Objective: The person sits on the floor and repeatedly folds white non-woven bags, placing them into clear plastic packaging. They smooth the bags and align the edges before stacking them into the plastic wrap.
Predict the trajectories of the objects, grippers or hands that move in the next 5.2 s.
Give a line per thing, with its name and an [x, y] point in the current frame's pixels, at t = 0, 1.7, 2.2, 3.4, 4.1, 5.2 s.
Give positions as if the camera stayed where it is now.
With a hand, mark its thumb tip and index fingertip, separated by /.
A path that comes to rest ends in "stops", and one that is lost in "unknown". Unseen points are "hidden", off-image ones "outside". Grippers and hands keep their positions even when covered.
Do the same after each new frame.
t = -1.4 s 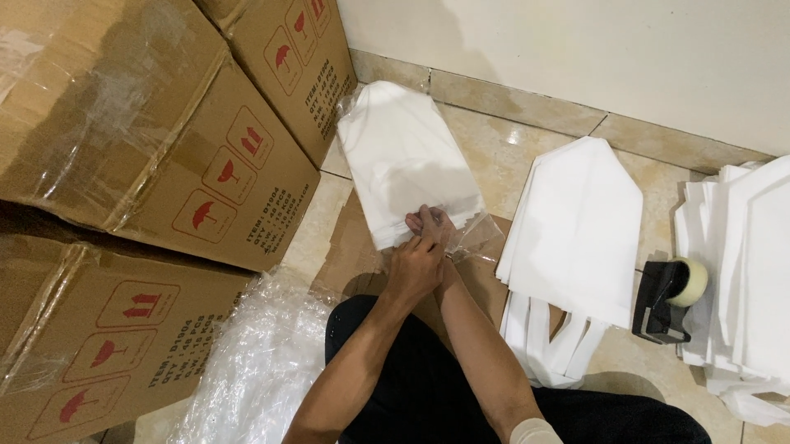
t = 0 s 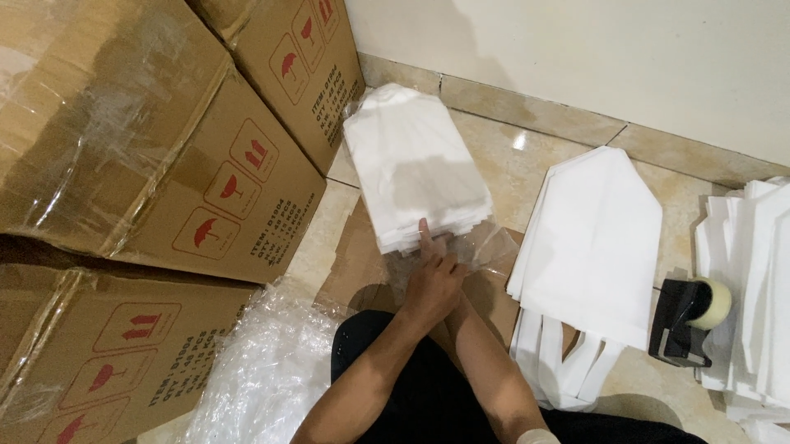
clear plastic packaging sleeve: [420, 183] [416, 179] [415, 189] [421, 200] stops
white non-woven bag: [595, 247] [595, 247] [595, 247] [609, 255] [604, 258] [628, 347]
left hand: [461, 269]/[464, 259] [479, 268]/[482, 260] [474, 267]/[476, 262] [541, 321]/[527, 295] [530, 299]/[520, 288] outside
right hand: [455, 227]/[456, 236] [454, 207]/[446, 224] [455, 273]/[459, 262] [641, 342]/[658, 334] [624, 347]/[644, 332] [679, 392]/[624, 359]

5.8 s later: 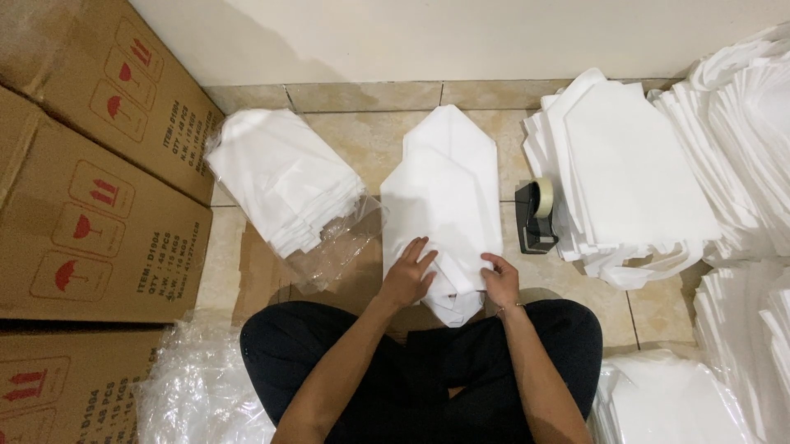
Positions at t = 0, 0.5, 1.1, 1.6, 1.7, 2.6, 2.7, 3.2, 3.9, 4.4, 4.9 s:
white non-woven bag: [438, 220] [438, 212] [443, 214] [442, 214] [442, 214] [444, 220] [446, 220] [433, 212] [431, 262] [362, 281] [358, 271]
left hand: [433, 272]/[437, 253] [434, 277]/[437, 266] [421, 270]/[401, 253] [411, 263]/[403, 258] [410, 262]/[404, 259] [425, 266]/[405, 249] [432, 268]/[413, 252] [449, 266]/[450, 271] [326, 268]/[329, 240] [298, 246]/[309, 210] [317, 240]/[309, 219]
right hand: [482, 273]/[481, 256] [444, 291]/[464, 260] [453, 280]/[471, 268] [452, 272]/[469, 267] [452, 277]/[470, 268] [458, 279]/[473, 266] [457, 280]/[473, 265] [442, 290]/[448, 260] [508, 354]/[488, 327] [446, 356]/[423, 336] [435, 342]/[417, 327]

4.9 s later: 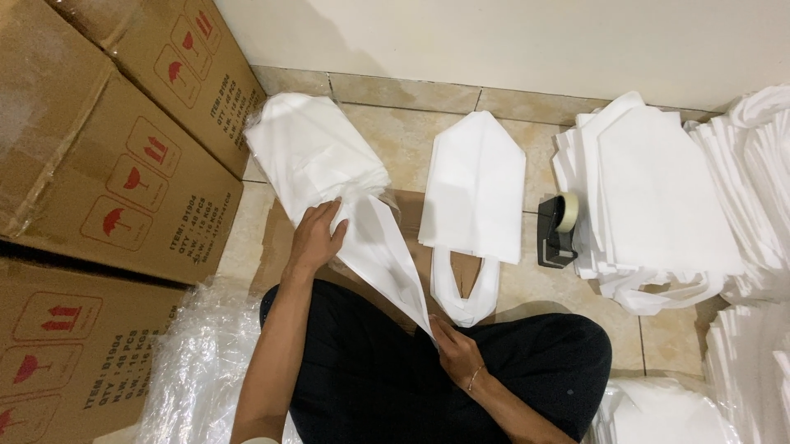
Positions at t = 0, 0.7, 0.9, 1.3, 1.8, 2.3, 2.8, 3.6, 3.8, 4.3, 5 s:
white non-woven bag: [380, 255] [374, 244] [372, 237] [381, 238] [385, 251] [386, 258] [382, 262] [365, 234] [349, 217] [331, 179] [324, 168]
left hand: [346, 221]/[340, 199] [348, 226]/[348, 204] [348, 227]/[350, 209] [344, 232]/[351, 211] [336, 227]/[344, 198] [336, 229]/[347, 203] [337, 230]/[349, 210] [342, 236]/[354, 217] stops
right hand: [444, 336]/[429, 318] [423, 314]/[411, 297] [416, 304]/[403, 287] [402, 295]/[421, 266] [417, 307]/[427, 286] [426, 284]/[436, 279] [420, 296]/[427, 283] [403, 270]/[410, 257] [394, 250]/[400, 237] [370, 206]/[381, 206] [350, 212]/[355, 215]

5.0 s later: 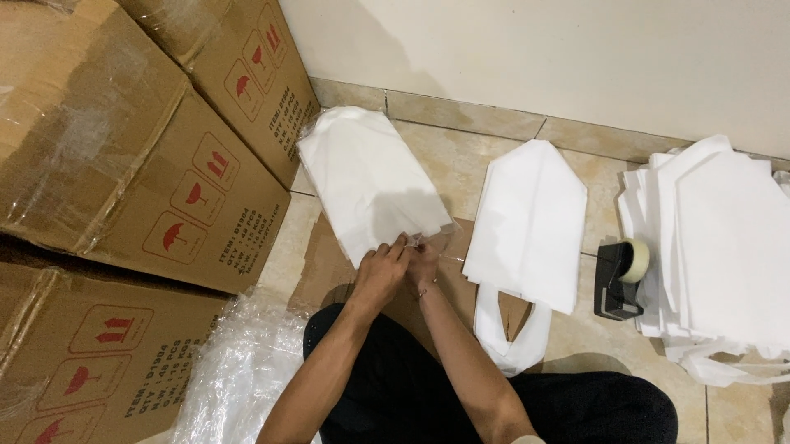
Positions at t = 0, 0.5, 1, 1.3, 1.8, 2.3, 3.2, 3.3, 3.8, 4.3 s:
white non-woven bag: [378, 190] [369, 181] [369, 183] [367, 180] stops
right hand: [400, 238]/[403, 241] [391, 209]/[396, 214] [403, 232]/[402, 238] [392, 218]/[400, 226] [390, 207]/[396, 217] [396, 212]/[397, 220] [381, 200]/[385, 208] [381, 199]/[386, 207] [388, 226]/[391, 222] [379, 213]/[381, 210]

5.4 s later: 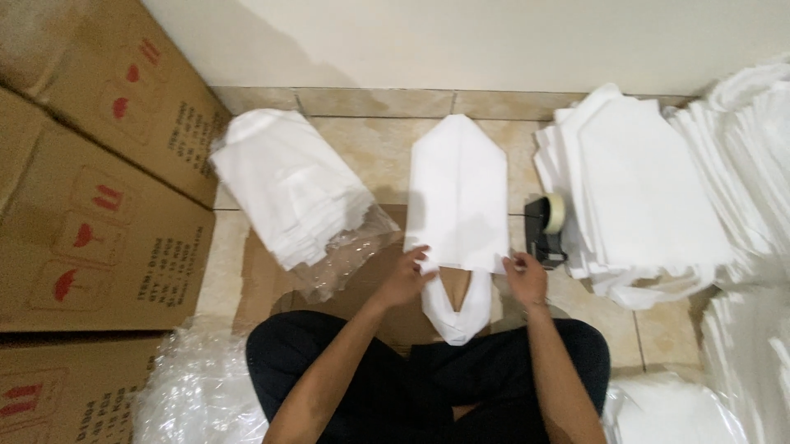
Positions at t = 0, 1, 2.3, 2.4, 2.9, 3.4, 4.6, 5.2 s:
white non-woven bag: [458, 196] [459, 199] [459, 215] [458, 217] [464, 220] [458, 225] [458, 228] [447, 212]
left hand: [434, 275]/[426, 250] [416, 260]/[409, 251] [455, 253]/[458, 244] [481, 275]/[488, 265] [463, 292]/[456, 269] [444, 273]/[419, 261] [443, 265]/[422, 251] [456, 291]/[456, 263]
right hand: [506, 259]/[515, 256] [508, 256]/[510, 248] [464, 298]/[486, 251] [465, 294]/[487, 248] [485, 273]/[500, 269] [504, 268]/[520, 272] [476, 287]/[501, 265] [457, 283]/[464, 264]

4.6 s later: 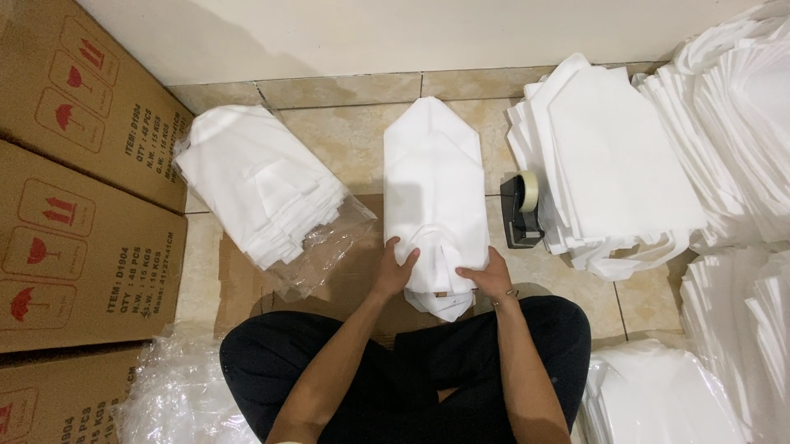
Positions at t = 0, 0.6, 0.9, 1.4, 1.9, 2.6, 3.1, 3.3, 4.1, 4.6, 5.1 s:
clear plastic packaging sleeve: [269, 195] [269, 195] [269, 195] [269, 195] [259, 185] [251, 185] stops
white non-woven bag: [434, 212] [421, 197] [413, 202] [427, 204] [387, 308] [348, 284] [329, 268] [320, 261] [336, 263] [332, 258] [338, 268]
left hand: [418, 250]/[398, 239] [433, 276]/[432, 248] [432, 280]/[423, 237] [401, 279]/[404, 254] [288, 251]/[286, 221] [286, 252]/[285, 224] [281, 251]/[285, 223] [278, 250]/[286, 225] [291, 255]/[294, 232] [291, 254]/[298, 228] [301, 253]/[302, 230]
right hand: [454, 270]/[479, 246] [432, 267]/[439, 249] [433, 281]/[438, 245] [464, 262]/[464, 246] [474, 364]/[463, 350] [411, 347]/[405, 334] [391, 338]/[378, 318] [373, 332]/[365, 310] [381, 307]/[394, 287] [369, 310]/[369, 297] [358, 311]/[361, 314]

